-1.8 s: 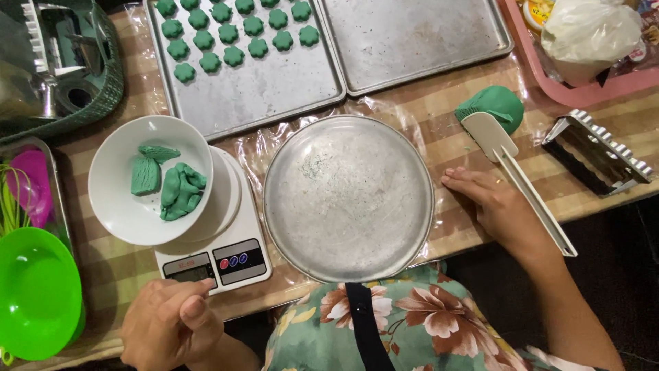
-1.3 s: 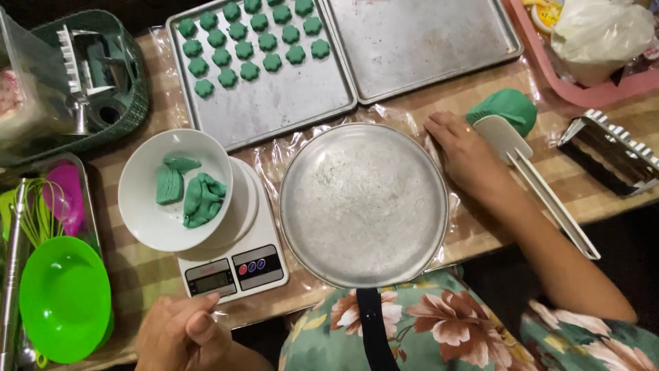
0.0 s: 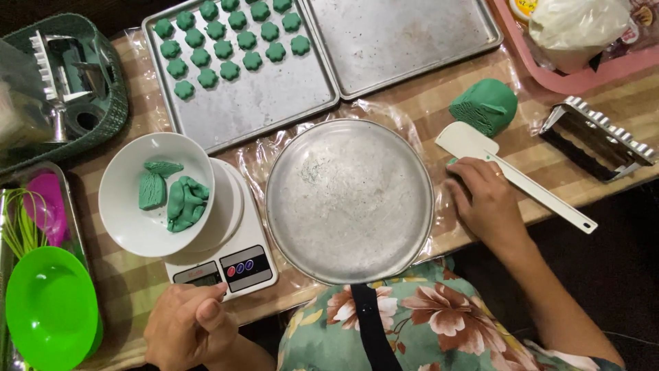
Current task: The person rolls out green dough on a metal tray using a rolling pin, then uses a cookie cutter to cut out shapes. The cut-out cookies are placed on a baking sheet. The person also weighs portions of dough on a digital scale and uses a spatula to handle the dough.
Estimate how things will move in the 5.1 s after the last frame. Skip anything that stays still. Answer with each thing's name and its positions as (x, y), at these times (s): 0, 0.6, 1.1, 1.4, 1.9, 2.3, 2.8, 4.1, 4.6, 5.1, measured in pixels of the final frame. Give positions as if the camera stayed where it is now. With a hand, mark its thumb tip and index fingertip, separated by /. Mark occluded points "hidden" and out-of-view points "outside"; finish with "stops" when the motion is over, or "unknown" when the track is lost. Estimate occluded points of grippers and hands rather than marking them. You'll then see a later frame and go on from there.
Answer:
white plastic spatula: (510, 175) (510, 175) (510, 175) (510, 175) (510, 175) (498, 168) (488, 161) (477, 173) (488, 164) (491, 163)
lumpy green dough portion: (179, 199) (179, 199) (179, 199) (179, 199) (179, 199) (179, 199) (179, 199) (179, 188) (74, 260) (74, 260)
small green dough scrap: (452, 163) (441, 159) (454, 173) (423, 152) (216, 162) (138, 226) (138, 226) hidden hidden hidden
left hand: (204, 302)/(219, 293) (204, 300)/(223, 290) (184, 310)/(206, 298) (181, 315)/(201, 301) (148, 328)/(178, 313) (94, 346)/(110, 324) (35, 356)/(49, 336) (188, 180)/(168, 180) outside outside
right hand: (452, 180)/(450, 168) (447, 169)/(438, 156) (458, 176)/(452, 171) (429, 165)/(417, 150) (227, 180)/(208, 179) (367, 186)/(339, 192) (499, 159)/(493, 146) (462, 168)/(459, 154) (478, 161)/(473, 147) (480, 160)/(476, 148)

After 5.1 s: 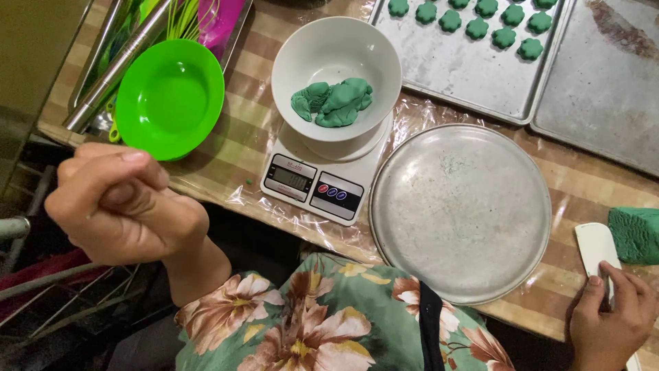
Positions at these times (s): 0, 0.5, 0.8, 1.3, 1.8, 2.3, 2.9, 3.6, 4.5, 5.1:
lumpy green dough portion: (334, 103) (334, 103) (356, 99) (387, 31) (588, 222) (537, 223) (327, 56) (323, 106) (333, 94) (332, 92)
left hand: (112, 176)/(132, 161) (324, 122)/(334, 73) (317, 114)/(368, 94) (341, 79)/(364, 14) (524, 247)/(534, 177) (426, 260)/(438, 165) (336, 152)/(261, 70) (325, 151)/(254, 64) (220, 117)/(249, 52) (126, 139)/(141, 53)
right hand: (599, 277)/(605, 265) (596, 280)/(602, 268) (593, 278)/(599, 265) (632, 286)/(653, 270) (567, 231)/(535, 186) (574, 154)/(520, 196) (330, 82)/(331, 53) (329, 125)/(322, 109) (359, 107)/(338, 92) (362, 106)/(340, 93)

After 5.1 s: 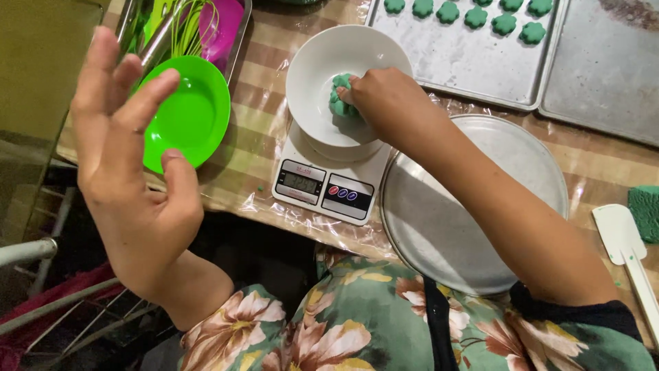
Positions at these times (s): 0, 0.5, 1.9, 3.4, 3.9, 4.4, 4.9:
lumpy green dough portion: (343, 95) (345, 96) (364, 101) (346, 110) (355, 105) stops
left hand: (159, 159)/(171, 77) (322, 103)/(324, 83) (345, 100)/(342, 97) (340, 89)/(334, 90) (190, 127)/(216, 152) (240, 85)/(258, 57) (329, 115)/(331, 69)
right hand: (372, 105)/(350, 95) (375, 109)/(357, 100) (390, 100)/(373, 76) (368, 112)/(360, 89) (551, 192)/(542, 187) (638, 274)/(637, 266) (626, 276)/(625, 267)

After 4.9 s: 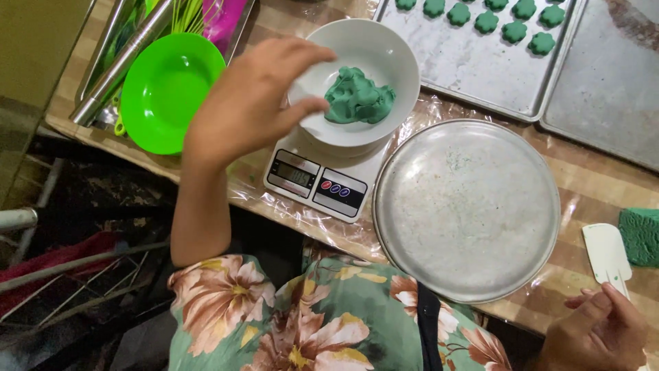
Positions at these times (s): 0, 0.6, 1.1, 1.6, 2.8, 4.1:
lumpy green dough portion: (358, 99) (369, 103) (464, 217) (488, 289) (394, 235) (331, 240)
left hand: (328, 108)/(334, 60) (355, 124)/(365, 85) (430, 218)/(467, 176) (504, 240)/(504, 254) (425, 250)/(411, 238) (345, 234)/(346, 196)
right hand: (608, 295)/(607, 287) (588, 292)/(588, 280) (604, 317)/(608, 243) (481, 222)/(498, 228) (561, 290)/(556, 247) (518, 261)/(501, 254)

